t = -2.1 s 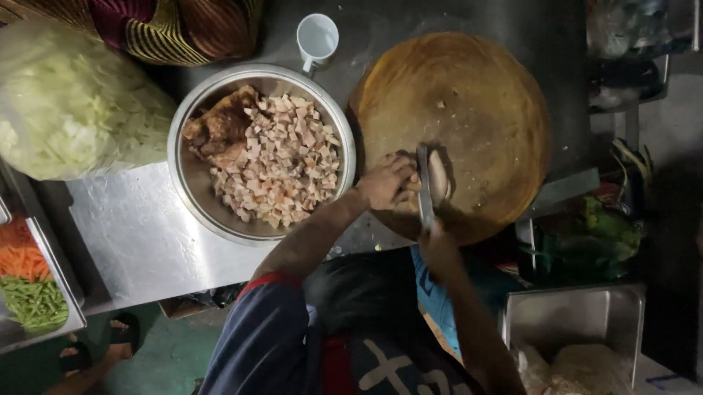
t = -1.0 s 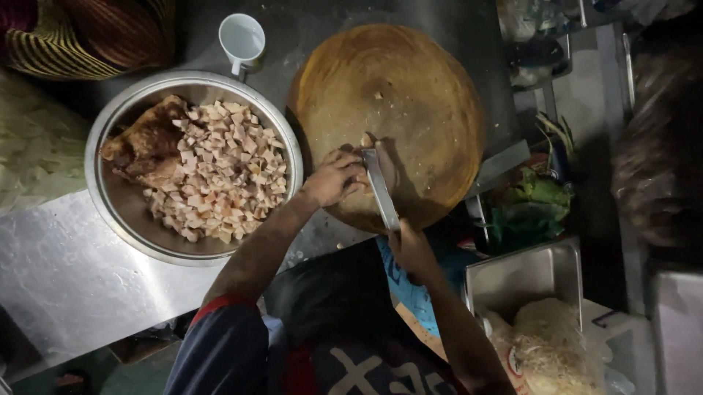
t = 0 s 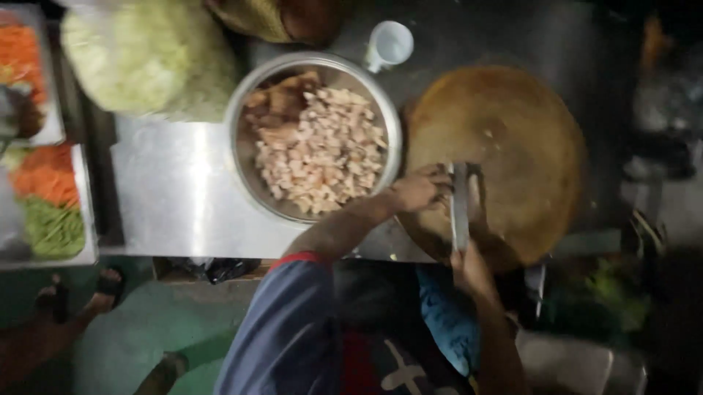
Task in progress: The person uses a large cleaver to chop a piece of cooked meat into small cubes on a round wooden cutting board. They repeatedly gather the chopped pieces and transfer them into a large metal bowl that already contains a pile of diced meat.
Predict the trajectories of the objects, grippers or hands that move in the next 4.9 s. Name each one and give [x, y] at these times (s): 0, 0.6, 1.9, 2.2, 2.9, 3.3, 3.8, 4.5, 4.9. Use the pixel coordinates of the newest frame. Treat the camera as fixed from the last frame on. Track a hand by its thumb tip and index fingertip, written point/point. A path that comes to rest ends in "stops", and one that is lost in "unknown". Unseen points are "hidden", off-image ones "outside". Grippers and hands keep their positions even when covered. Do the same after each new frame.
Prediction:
steel cleaver: [460, 208] [458, 212] [465, 197] [447, 195] [494, 208] [450, 216] [446, 209] [444, 210] [446, 216]
cooked meat portion: [444, 195] [447, 189] [439, 198] [429, 198] [452, 189] [437, 193] [426, 200] stops
left hand: [445, 210]/[449, 194] [444, 205]/[452, 195] [430, 196]/[426, 190] [428, 195]/[426, 188] [448, 187]/[439, 183] [428, 177]/[420, 178] [429, 195]/[431, 196] [426, 198]/[425, 199] [426, 199]/[412, 206]
right hand: [451, 251]/[461, 241] [451, 255]/[455, 251] [454, 252]/[465, 248] [436, 240]/[443, 243] [467, 253]/[458, 262] [434, 262]/[432, 264] [432, 251]/[442, 252] [437, 255]/[447, 254] [431, 260]/[436, 266]

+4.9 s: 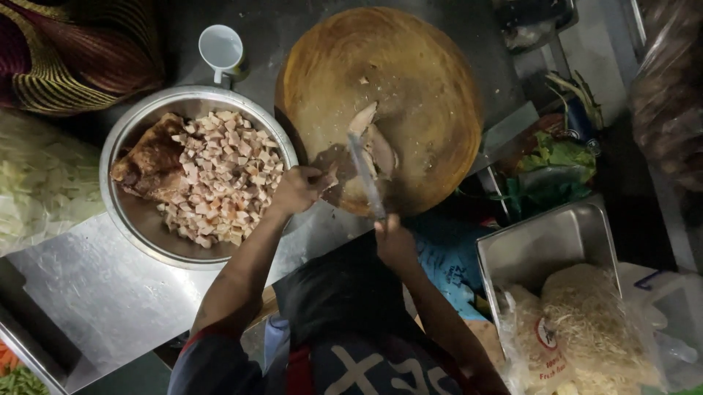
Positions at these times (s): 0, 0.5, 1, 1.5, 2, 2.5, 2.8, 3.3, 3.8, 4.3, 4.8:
steel cleaver: [366, 178] [366, 185] [368, 187] [346, 186] [356, 152] [344, 152] [385, 154] [393, 203] [391, 197] [391, 175] [385, 173]
cooked meat portion: [328, 176] [344, 142] [361, 115] [336, 117] [337, 162] [332, 166] [345, 157] [351, 167] [360, 166] [358, 158] [358, 165]
left hand: [328, 177]/[321, 189] [341, 158]/[339, 155] [365, 123]/[357, 123] [348, 114]/[339, 111] [338, 166]/[330, 159] [331, 168]/[328, 163] [343, 150]/[336, 134] [359, 152]/[349, 151] [368, 191]/[371, 171] [356, 166]/[352, 150] [362, 183]/[353, 142]
right hand: [373, 224]/[383, 227] [378, 227]/[387, 222] [380, 233]/[389, 222] [358, 223]/[367, 224] [366, 204]/[374, 194] [354, 195]/[361, 203] [385, 208]/[392, 207] [411, 257]/[416, 253] [403, 243]/[410, 239] [395, 219]/[406, 214] [390, 219]/[396, 207]

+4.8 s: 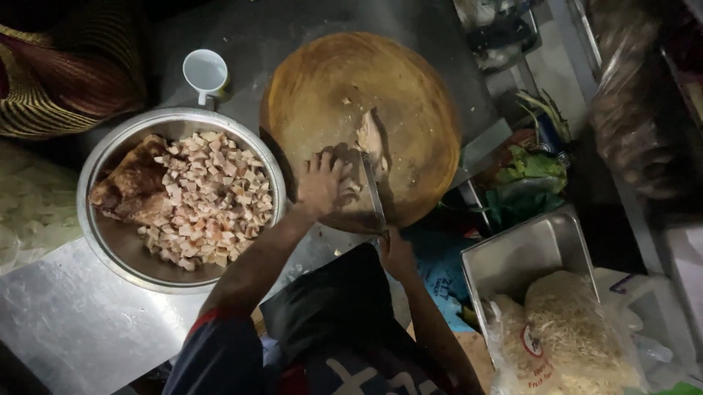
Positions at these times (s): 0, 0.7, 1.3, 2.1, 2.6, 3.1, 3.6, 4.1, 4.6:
steel cleaver: [372, 191] [362, 184] [350, 162] [354, 183] [339, 158] [359, 171] [330, 152] [332, 158] [362, 195]
left hand: [350, 202]/[341, 162] [348, 181]/[346, 170] [343, 193]/[342, 184] [344, 198]/[342, 183] [348, 198]/[344, 182] [352, 200]/[343, 176] [347, 194]/[342, 184] [346, 195]/[340, 184] [345, 195]/[335, 182]
right hand: [379, 236]/[384, 224] [373, 217]/[379, 224] [363, 202]/[368, 198] [368, 225]/[376, 222] [347, 205]/[355, 196] [373, 212]/[380, 209] [351, 198]/[356, 188] [351, 206]/[357, 192] [376, 235]/[384, 232]

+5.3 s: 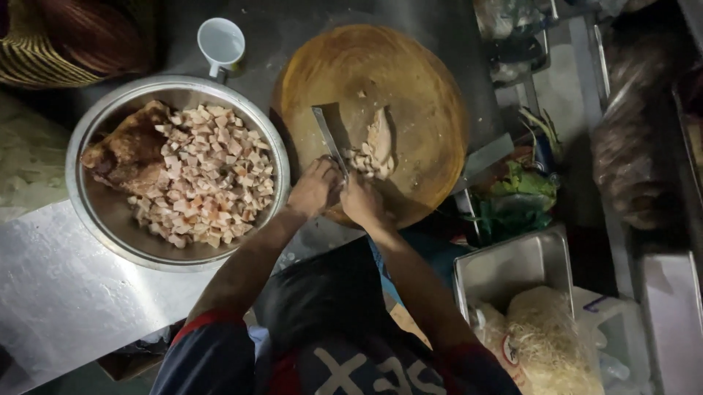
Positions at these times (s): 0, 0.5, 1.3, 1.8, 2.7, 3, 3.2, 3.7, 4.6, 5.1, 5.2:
steel cleaver: [330, 140] [342, 163] [345, 163] [363, 157] [349, 151] [343, 134] [356, 146] [347, 148] [375, 130] [362, 143] [362, 137]
cooked meat portion: [334, 187] [341, 192] [338, 192] [351, 181] [346, 181] [345, 182] [342, 180] [338, 184] [343, 183] [339, 190] [340, 189]
left hand: [345, 188]/[340, 177] [350, 196]/[342, 177] [344, 188]/[333, 167] [356, 192]/[349, 162] [352, 186]/[350, 170] [351, 188]/[351, 172] [344, 191]/[340, 170] [346, 195]/[343, 183] [348, 188]/[347, 176] [345, 196]/[343, 188] [342, 192]/[342, 185]
right hand: [343, 189]/[349, 175] [357, 204]/[363, 196] [355, 205]/[362, 198] [371, 206]/[376, 192] [360, 203]/[365, 195] [354, 182]/[361, 176] [364, 194]/[371, 190] [355, 192]/[364, 185] [372, 189]/[384, 180] [362, 193]/[371, 190] [366, 192]/[374, 183]

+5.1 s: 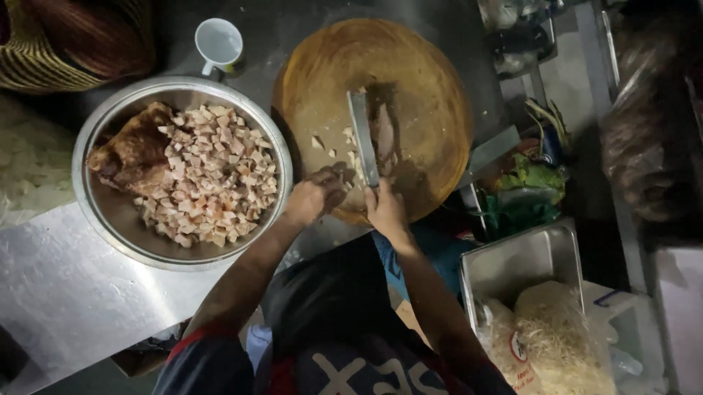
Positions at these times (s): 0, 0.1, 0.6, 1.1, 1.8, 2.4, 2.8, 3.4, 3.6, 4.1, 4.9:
steel cleaver: [364, 138] [363, 133] [341, 153] [341, 157] [378, 147] [425, 169] [419, 185] [367, 210] [352, 212] [368, 208] [297, 195]
handful of diced meat: [356, 159] [356, 159] [356, 159] [356, 159] [356, 159] [387, 167] [394, 166] [394, 173] [382, 172] [365, 176] hidden
left hand: [347, 193]/[345, 185] [344, 189]/[344, 182] [346, 194]/[343, 189] [346, 197]/[345, 192] [334, 182]/[331, 165] [374, 141]/[368, 126] [372, 157]/[370, 142] [391, 184]/[389, 157] [380, 177]/[374, 160] [384, 167]/[380, 158] [149, 195]/[148, 203]
right hand: [365, 190]/[374, 186] [368, 188]/[376, 179] [351, 197]/[360, 194] [348, 202]/[360, 197] [369, 198]/[375, 195] [405, 210]/[412, 199] [402, 224]/[410, 213] [351, 240]/[350, 231] [339, 229]/[353, 214] [358, 234]/[356, 232] [331, 246]/[330, 232]

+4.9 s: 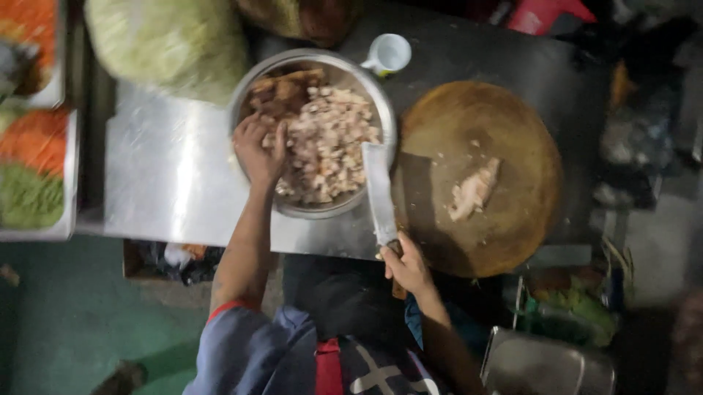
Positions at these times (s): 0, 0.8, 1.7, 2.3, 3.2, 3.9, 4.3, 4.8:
steel cleaver: [379, 193] [455, 265] [521, 244] [553, 246] [536, 248] [516, 262] [524, 251] [513, 237]
browned roast meat piece: [281, 94] [281, 94] [281, 94] [281, 94] [287, 94] [293, 92] [300, 95] [287, 78]
left hand: [285, 127]/[280, 132] [485, 193]/[475, 178] [428, 181]/[424, 180] [402, 192]/[405, 187] [289, 103]/[254, 80] [282, 96]/[265, 75] [277, 90]/[282, 83] [288, 89]/[275, 80]
right hand: [384, 250]/[387, 239] [431, 296]/[435, 293] [482, 295]/[479, 290] [539, 274]/[535, 285] [517, 269]/[512, 267] [490, 285]/[488, 293] [495, 273]/[489, 286] [478, 273]/[478, 273]

